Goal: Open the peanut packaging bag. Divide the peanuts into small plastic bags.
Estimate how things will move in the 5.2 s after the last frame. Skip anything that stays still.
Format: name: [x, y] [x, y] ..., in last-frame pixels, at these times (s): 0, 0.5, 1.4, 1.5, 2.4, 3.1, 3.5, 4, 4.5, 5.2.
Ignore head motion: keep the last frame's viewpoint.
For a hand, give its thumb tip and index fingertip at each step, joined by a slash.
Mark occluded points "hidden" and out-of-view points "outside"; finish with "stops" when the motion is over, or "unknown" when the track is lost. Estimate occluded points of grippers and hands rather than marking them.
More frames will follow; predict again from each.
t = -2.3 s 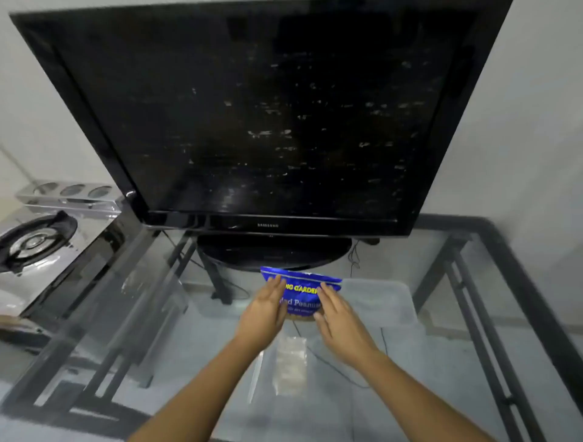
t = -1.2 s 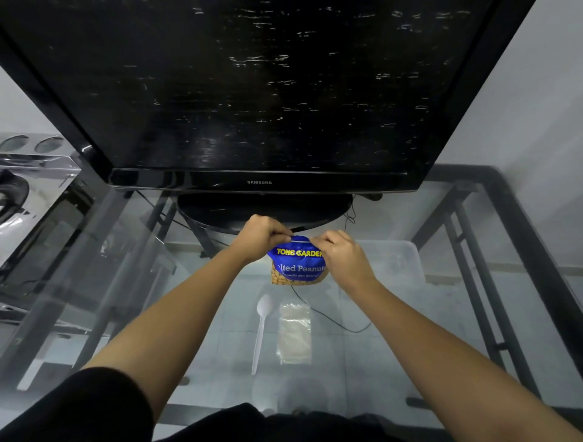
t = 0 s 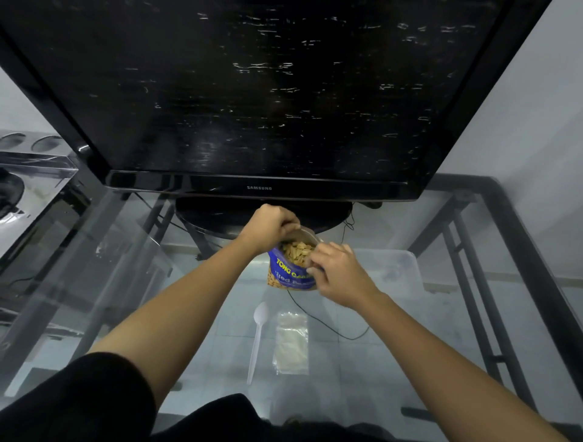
white plastic spoon: [257, 339] [257, 339] [261, 329] [258, 327] [279, 233] [283, 247] stops
small clear zip bag: [291, 343] [291, 343] [291, 343] [291, 343] [291, 343] [291, 343] [293, 345] [310, 302] [313, 243] [316, 242]
left hand: [298, 225]/[296, 224] [286, 248]/[287, 226] [257, 344]/[248, 346] [255, 343]/[247, 347] [278, 211]/[272, 217] [288, 261]/[283, 260] [292, 319]/[291, 309] [298, 276]/[297, 278] [275, 235]/[282, 238] [289, 237]/[277, 209]
right hand: [312, 272]/[310, 271] [315, 253]/[320, 230] [313, 252]/[320, 227] [313, 253]/[320, 228] [314, 252]/[321, 227] [314, 251]/[322, 227] [315, 251]/[323, 227] [330, 230]/[324, 219] [326, 243]/[331, 220] [315, 247]/[333, 205]

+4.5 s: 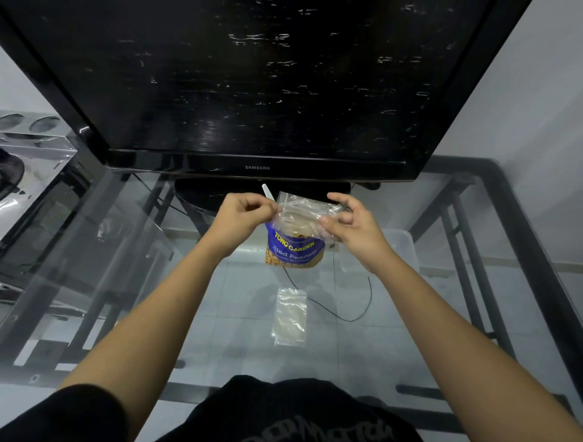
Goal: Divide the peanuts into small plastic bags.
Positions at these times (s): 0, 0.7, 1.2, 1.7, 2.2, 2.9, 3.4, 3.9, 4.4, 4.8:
white plastic spoon: [269, 194] [269, 194] [269, 194] [278, 208] [277, 216] [284, 215] [265, 188] [267, 162] [289, 215] [276, 212]
small clear zip bag: [308, 217] [311, 215] [310, 219] [334, 214] [332, 222] [336, 220] [322, 216] [324, 205] [330, 215] [336, 214]
left hand: [271, 209]/[278, 212] [285, 212]/[273, 183] [293, 217]/[286, 193] [278, 190]/[277, 195] [266, 200]/[268, 205] [260, 201]/[263, 204] [237, 173]/[242, 176] [248, 151]/[252, 155] [275, 200]/[280, 206] [253, 198]/[257, 202]
right hand: [321, 218]/[327, 196] [310, 221]/[329, 180] [292, 233]/[302, 204] [315, 223]/[331, 199] [314, 229]/[327, 210] [322, 226]/[333, 210] [307, 225]/[322, 202] [309, 207]/[326, 193] [314, 218]/[328, 207] [320, 218]/[334, 206]

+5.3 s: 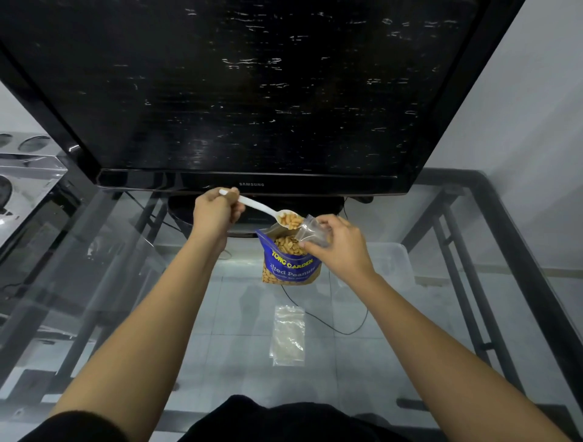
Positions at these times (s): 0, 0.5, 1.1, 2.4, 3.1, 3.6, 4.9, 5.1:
white plastic spoon: [261, 207] [289, 194] [273, 234] stops
small clear zip bag: [314, 233] [312, 224] [328, 237] [418, 335] [407, 334] stops
small clear zip bag: hidden hidden hidden [293, 334] [293, 334] [290, 327] [308, 294] [300, 279]
left hand: [236, 189]/[242, 191] [278, 176]/[282, 178] [259, 214]/[260, 217] [397, 343]/[395, 351] [278, 319]/[263, 307] [283, 321]/[278, 317] [298, 289]/[300, 280] [288, 281]/[291, 273]
right hand: [300, 240]/[316, 219] [299, 224]/[312, 210] [331, 223]/[330, 220] [416, 318]/[418, 316] [306, 315]/[307, 298] [301, 316]/[298, 313] [311, 282]/[313, 275] [308, 280]/[315, 262]

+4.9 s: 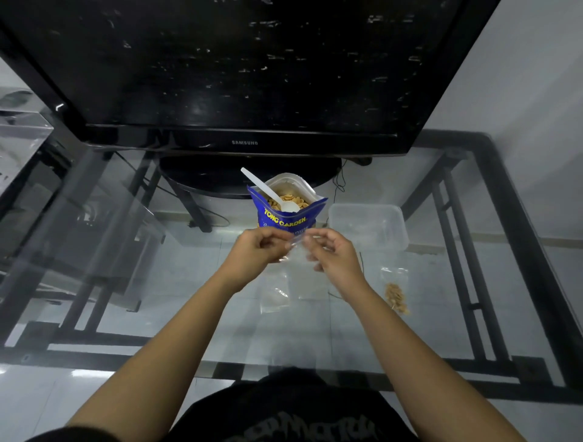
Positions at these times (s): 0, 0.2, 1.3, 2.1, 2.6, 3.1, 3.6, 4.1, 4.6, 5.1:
white plastic spoon: [269, 190] [269, 190] [269, 190] [269, 191] [270, 192] [272, 190] [274, 192] [254, 184] [270, 143] [273, 196]
small clear zip bag: [299, 250] [291, 234] [299, 202] [293, 191] [321, 183] [326, 195] [329, 197] [315, 192] [304, 187] [316, 188]
left hand: [290, 245]/[292, 237] [280, 236]/[282, 228] [267, 195]/[273, 197] [271, 183]/[275, 182] [251, 166]/[246, 171] [258, 170]/[260, 174] [246, 172]/[250, 177] [219, 162]/[225, 166] [249, 107]/[254, 113] [256, 172]/[259, 181]
right hand: [303, 238]/[305, 232] [299, 236]/[307, 218] [307, 200]/[321, 173] [275, 213]/[289, 161] [301, 192]/[315, 172] [308, 200]/[318, 188] [310, 203]/[320, 190] [296, 203]/[313, 179] [285, 184]/[302, 169] [300, 189]/[316, 178]

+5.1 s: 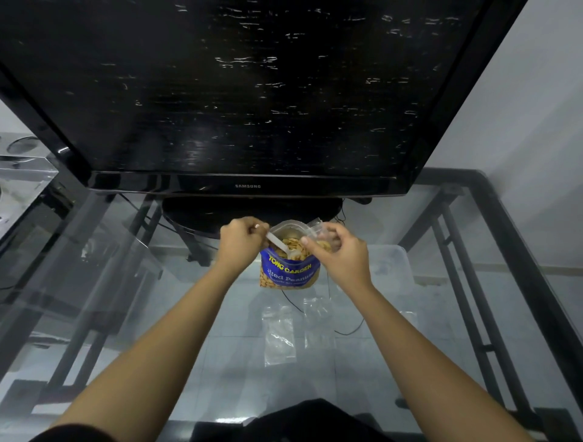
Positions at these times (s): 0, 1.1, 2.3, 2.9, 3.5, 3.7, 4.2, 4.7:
white plastic spoon: [277, 242] [263, 210] [277, 243] stops
small clear zip bag: [322, 237] [311, 239] [344, 270] [394, 341] [390, 350] [384, 352] stops
small clear zip bag: [318, 322] [318, 322] [318, 322] [318, 322] [318, 322] [318, 322] [325, 332] [323, 301]
left hand: [261, 220]/[264, 228] [233, 183]/[240, 190] [265, 230]/[255, 222] [378, 340]/[376, 345] [366, 343]/[358, 343] [337, 347]/[330, 326] [326, 366]/[330, 349] [313, 303]/[307, 287]
right hand: [306, 238]/[321, 225] [291, 245]/[309, 222] [343, 252]/[347, 244] [400, 318]/[399, 319] [391, 324]/[394, 317] [362, 325]/[355, 312] [332, 315]/[326, 311] [327, 298]/[329, 279]

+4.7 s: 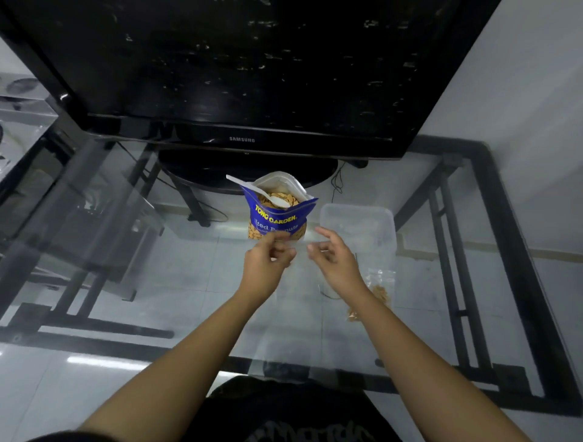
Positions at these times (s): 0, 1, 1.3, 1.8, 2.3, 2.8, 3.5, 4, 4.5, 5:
white plastic spoon: [258, 190] [258, 190] [258, 190] [258, 190] [258, 190] [259, 189] [255, 191] [261, 193] [255, 185] [245, 161]
small clear zip bag: [302, 249] [280, 206] [281, 199] [278, 195] [310, 190] [310, 205] [312, 204] [312, 202] [313, 202] [296, 184]
left hand: [292, 251]/[289, 236] [254, 193]/[256, 198] [250, 187]/[256, 191] [260, 188]/[267, 188] [241, 173]/[230, 169] [263, 166]/[263, 165] [242, 169]/[246, 176] [251, 172]/[253, 179] [235, 164]/[240, 171] [216, 137]/[222, 141]
right hand: [307, 247]/[311, 230] [289, 211]/[300, 173] [300, 203]/[308, 166] [263, 215]/[277, 163] [290, 201]/[304, 176] [290, 212]/[301, 193] [295, 208]/[305, 192] [296, 207]/[304, 191] [297, 205]/[308, 189] [285, 196]/[298, 174]

